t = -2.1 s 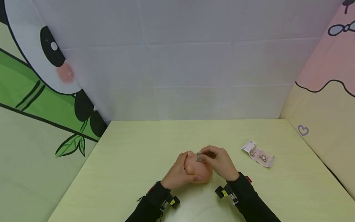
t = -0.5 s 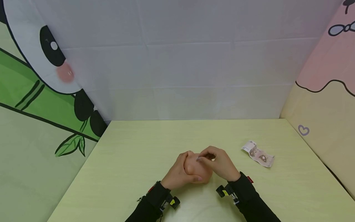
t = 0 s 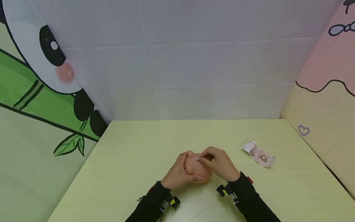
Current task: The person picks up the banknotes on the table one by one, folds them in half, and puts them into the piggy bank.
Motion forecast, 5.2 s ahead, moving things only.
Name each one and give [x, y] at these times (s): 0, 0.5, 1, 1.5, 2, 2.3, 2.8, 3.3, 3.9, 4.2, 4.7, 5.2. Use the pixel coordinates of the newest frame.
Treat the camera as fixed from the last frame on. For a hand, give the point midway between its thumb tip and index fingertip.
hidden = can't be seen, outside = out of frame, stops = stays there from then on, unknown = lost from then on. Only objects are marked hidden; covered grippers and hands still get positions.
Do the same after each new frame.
right hand: [194, 159] [195, 160] [194, 160] [195, 161] [194, 161] [194, 161] [195, 159] [215, 139] [261, 136] [276, 141] [281, 150] [274, 157]

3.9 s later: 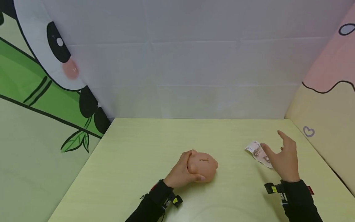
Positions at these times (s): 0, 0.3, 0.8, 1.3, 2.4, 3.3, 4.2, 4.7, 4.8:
pale pink and white banknote: [260, 154] [260, 154] [260, 154] [260, 154] [261, 155] [257, 153] [242, 147] [230, 142] [227, 142]
right hand: [265, 137] [280, 142] [284, 151] [277, 157] [271, 161] [268, 157] [253, 148] [242, 142] [239, 142]

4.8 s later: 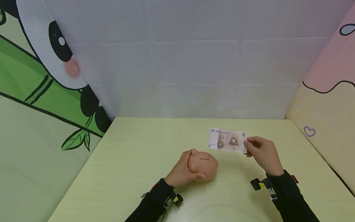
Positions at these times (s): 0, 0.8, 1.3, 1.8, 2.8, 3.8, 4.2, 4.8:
pale pink and white banknote: [227, 141] [205, 139] [203, 137] [204, 140] [207, 135] [205, 136] stops
left hand: [195, 161] [197, 155] [197, 154] [196, 160] [183, 133] [185, 139] [190, 141] [195, 144]
right hand: [239, 141] [216, 137] [215, 136] [216, 141] [218, 135] [216, 136] [212, 137] [207, 140]

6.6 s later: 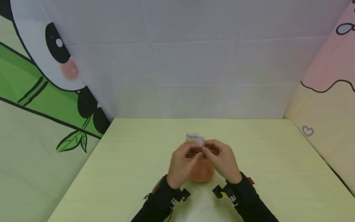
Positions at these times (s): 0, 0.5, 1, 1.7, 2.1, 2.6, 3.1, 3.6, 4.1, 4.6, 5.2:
pale pink and white banknote: [196, 141] [196, 140] [196, 140] [198, 145] [198, 147] [198, 145] [195, 148] [193, 150] [192, 150] [195, 149] [199, 146]
left hand: [198, 151] [198, 151] [198, 151] [195, 154] [184, 145] [192, 143] [190, 147] [187, 149] [187, 148] stops

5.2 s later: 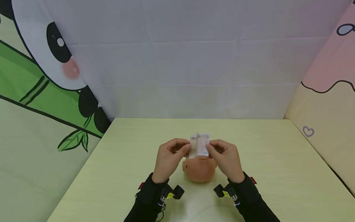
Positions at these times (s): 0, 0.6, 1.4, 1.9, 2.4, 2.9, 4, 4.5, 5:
left hand: [186, 145] [189, 146] [193, 147] [191, 146] [193, 147] [193, 147] [194, 142] stops
right hand: [201, 146] [201, 146] [198, 148] [196, 149] [195, 151] [195, 150] [197, 146] stops

